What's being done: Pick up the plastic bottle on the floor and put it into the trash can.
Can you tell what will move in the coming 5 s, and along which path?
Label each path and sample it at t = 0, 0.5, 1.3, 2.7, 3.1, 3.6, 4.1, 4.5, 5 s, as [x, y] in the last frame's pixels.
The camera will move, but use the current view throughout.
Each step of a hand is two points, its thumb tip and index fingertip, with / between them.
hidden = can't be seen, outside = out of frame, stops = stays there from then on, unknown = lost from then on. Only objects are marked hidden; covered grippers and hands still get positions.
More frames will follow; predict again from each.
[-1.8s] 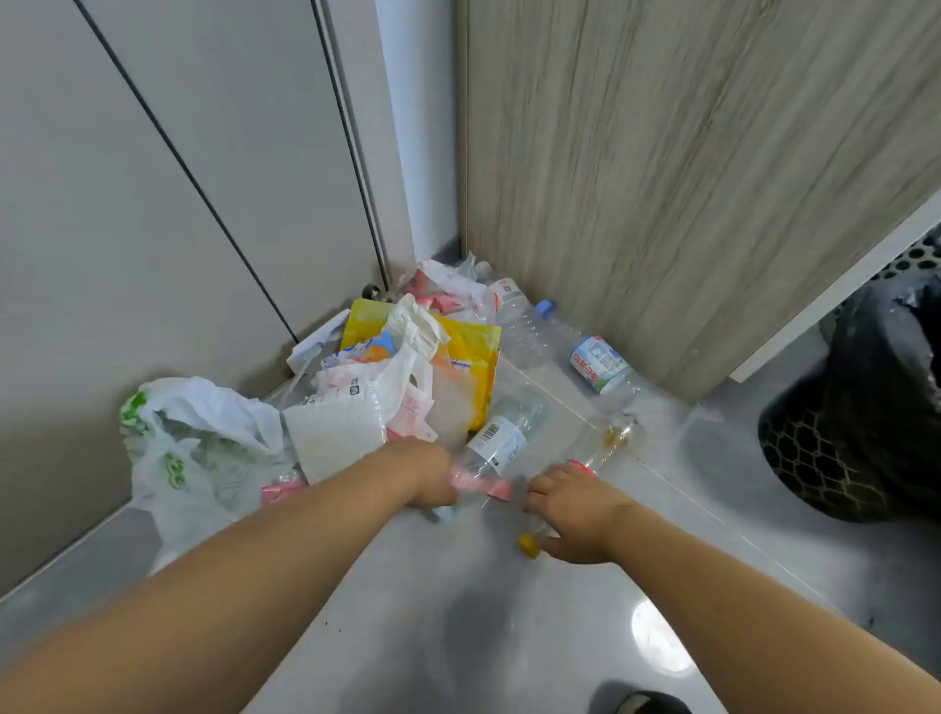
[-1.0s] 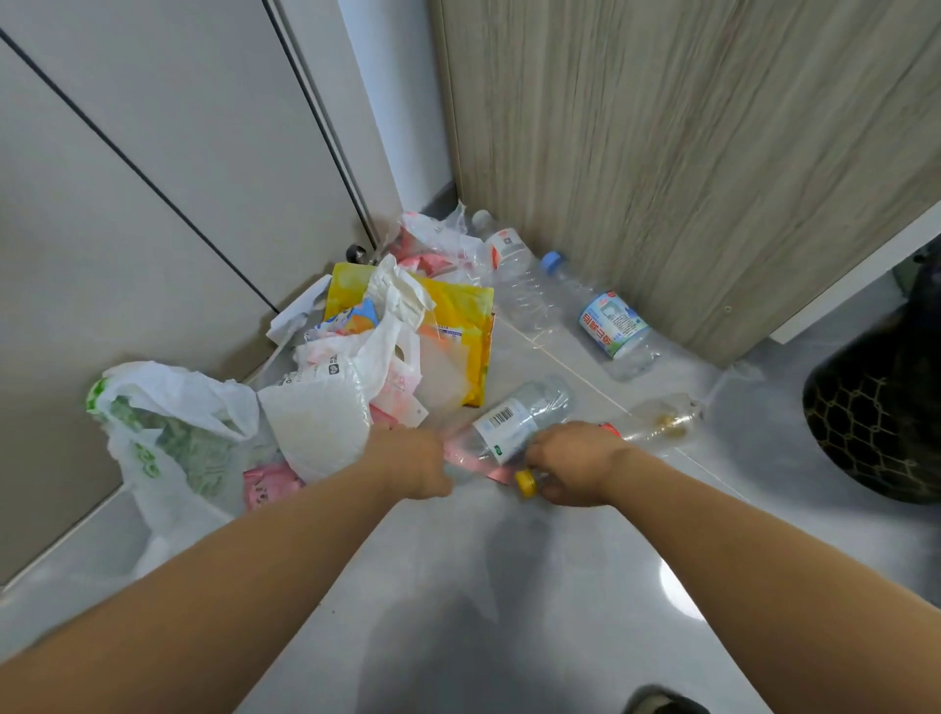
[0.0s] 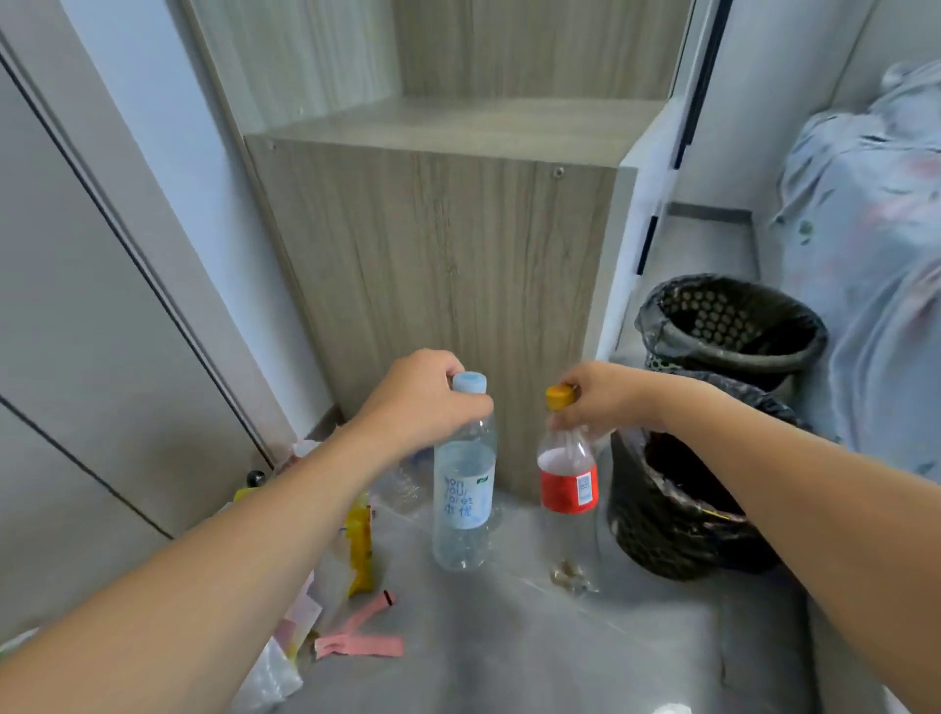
clear bottle with light blue cap: [465, 478] [704, 371] [734, 281] [698, 329] stops
bottle with yellow cap and red label: [568, 486] [762, 395] [789, 287] [781, 323] [778, 324] [769, 326] [737, 337] [738, 350] [743, 347]
left hand: [485, 406]/[466, 400] [794, 290]/[755, 274] [750, 237]/[740, 234] [770, 337]/[769, 317] [779, 336]/[771, 319] [776, 340]/[766, 316] [751, 341]/[730, 333] [744, 350]/[721, 340] [745, 346]/[731, 351]
right hand: [548, 426]/[560, 419] [776, 318]/[772, 312] [806, 257]/[811, 245] [805, 289]/[803, 279] [800, 292]/[797, 284] [794, 295]/[789, 286] [815, 307]/[810, 293] stops

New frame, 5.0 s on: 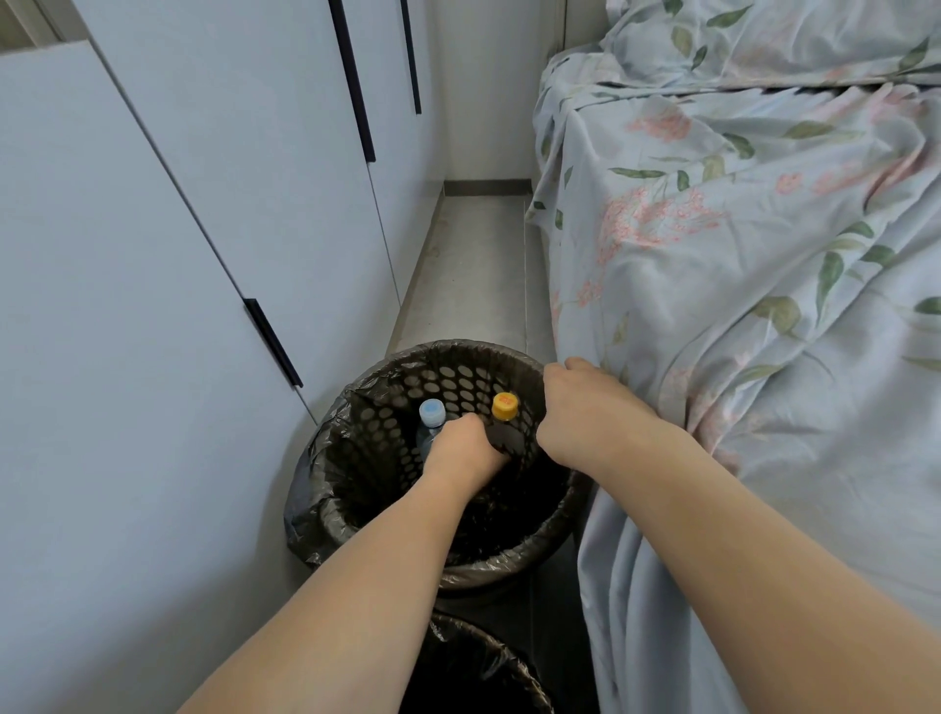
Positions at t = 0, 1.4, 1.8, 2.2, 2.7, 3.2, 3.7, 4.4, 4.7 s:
bottle with yellow cap and red label: [507, 437] [490, 463] stops
clear bottle with white cap and red-white label: hidden outside outside outside outside outside hidden hidden [203, 640]
bottle with dark blue cap and colorful label: hidden outside outside outside outside outside outside outside [426, 538]
left hand: [505, 445]/[490, 452] outside outside outside outside outside unknown
right hand: [557, 418]/[550, 387] outside outside outside outside outside outside [314, 596]/[329, 499] [442, 430]/[443, 381]

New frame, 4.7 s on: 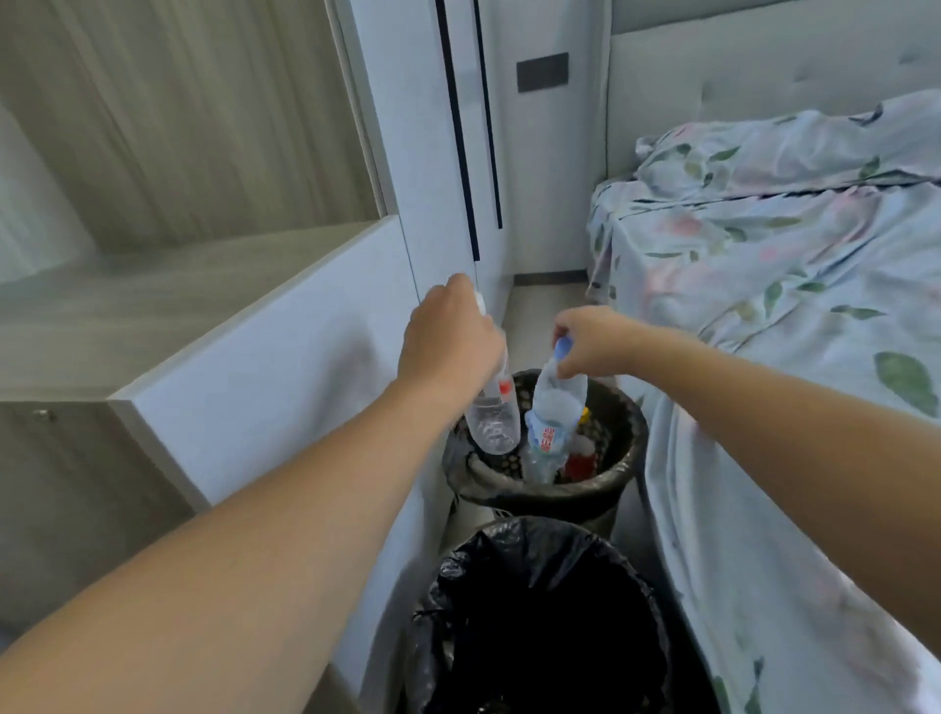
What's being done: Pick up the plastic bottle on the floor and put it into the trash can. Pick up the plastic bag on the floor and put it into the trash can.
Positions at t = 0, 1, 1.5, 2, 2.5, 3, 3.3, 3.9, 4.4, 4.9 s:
clear bottle with white cap and red-white label: [493, 400] [517, 458] [525, 472] [523, 471] [522, 468] [510, 457] stops
bottle with dark blue cap and colorful label: [553, 420] [595, 455] [593, 465] [590, 467] [594, 468] stops
left hand: [476, 312]/[469, 293] [514, 421]/[516, 416] [516, 441]/[520, 433] [516, 442]/[517, 432] [524, 439]/[520, 418] [514, 411]/[507, 396] [498, 432]/[490, 414] [352, 708]/[361, 666] outside outside
right hand: [557, 371]/[555, 351] [600, 432]/[593, 424] [605, 447]/[594, 436] [601, 452]/[592, 440] [599, 446]/[590, 433] [567, 424]/[565, 408] [568, 439]/[569, 413] [454, 649]/[469, 603] outside outside

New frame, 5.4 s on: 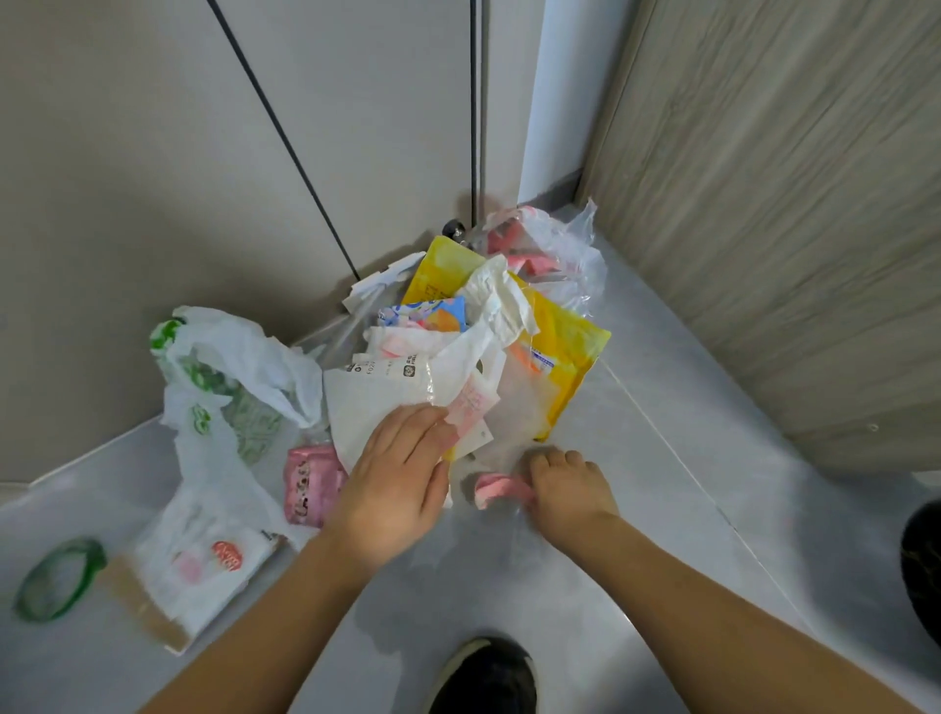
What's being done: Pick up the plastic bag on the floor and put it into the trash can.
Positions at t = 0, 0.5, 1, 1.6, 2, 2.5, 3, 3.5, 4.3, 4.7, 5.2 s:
pink wrapper strip: [504, 489] [566, 478] [653, 454] outside outside outside outside stops
translucent plastic bag: [513, 406] [513, 406] [520, 383] [839, 325] outside hidden outside outside outside outside outside
left hand: [435, 461]/[450, 431] [513, 446]/[499, 406] [505, 427]/[499, 426] [856, 247]/[888, 290] unknown
right hand: [536, 496]/[536, 460] [604, 500]/[601, 500] [695, 478]/[698, 486] outside outside outside outside outside outside outside [820, 401]/[799, 361]

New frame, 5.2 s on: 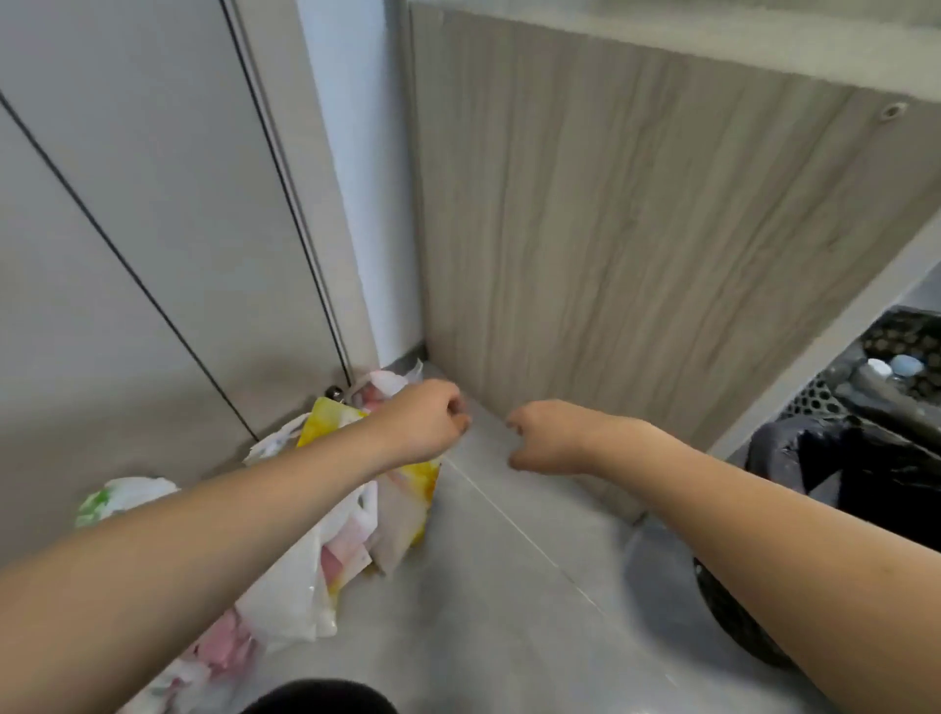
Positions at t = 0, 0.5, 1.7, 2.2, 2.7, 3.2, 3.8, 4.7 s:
green plastic strip: hidden outside outside outside outside [129, 451] [795, 392] [863, 568]
white pouch with brown edge and red logo: hidden outside outside outside [65, 571] [314, 416] [751, 482] [910, 558]
left hand: [464, 412]/[461, 418] [113, 515]/[122, 499] outside outside outside [132, 475]/[123, 471] [731, 395]/[744, 395] [877, 521]/[880, 522]
right hand: [509, 455]/[512, 437] [224, 498]/[232, 481] outside outside outside [288, 371]/[291, 373] [833, 417]/[847, 405] outside

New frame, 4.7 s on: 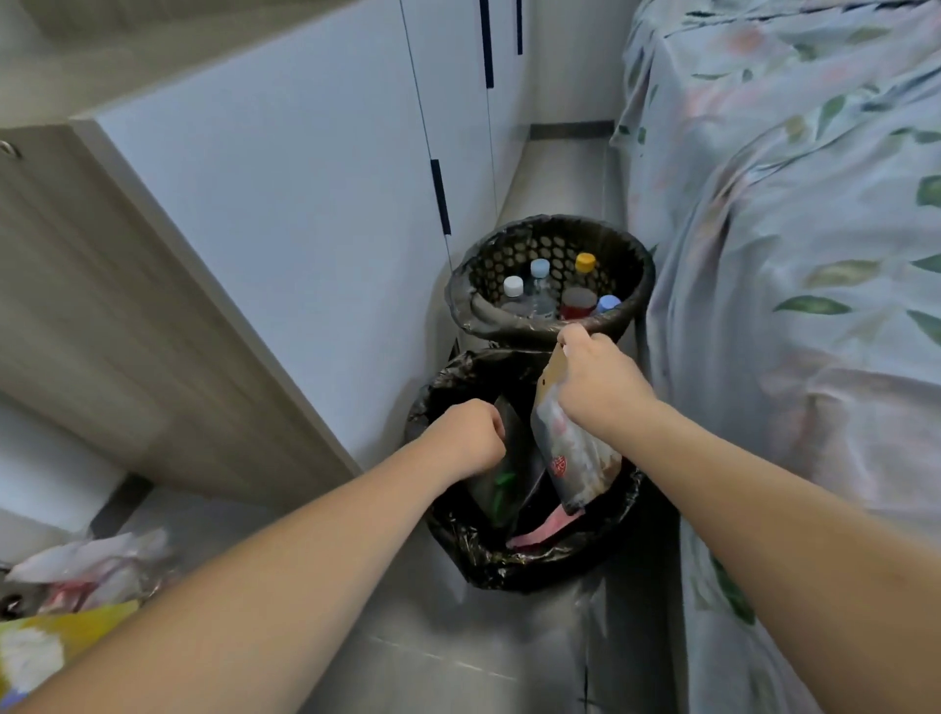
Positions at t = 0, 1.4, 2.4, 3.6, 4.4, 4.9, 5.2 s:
small magenta wrapper: outside outside outside outside outside [126, 544] [341, 510]
pink snack bag: outside outside outside outside outside [274, 523] [465, 485]
left hand: [495, 442]/[506, 437] outside outside outside outside [127, 535]/[119, 544] [336, 504]/[335, 513]
right hand: [575, 371]/[559, 341] outside outside outside outside [261, 502]/[257, 514] [461, 455]/[453, 465]

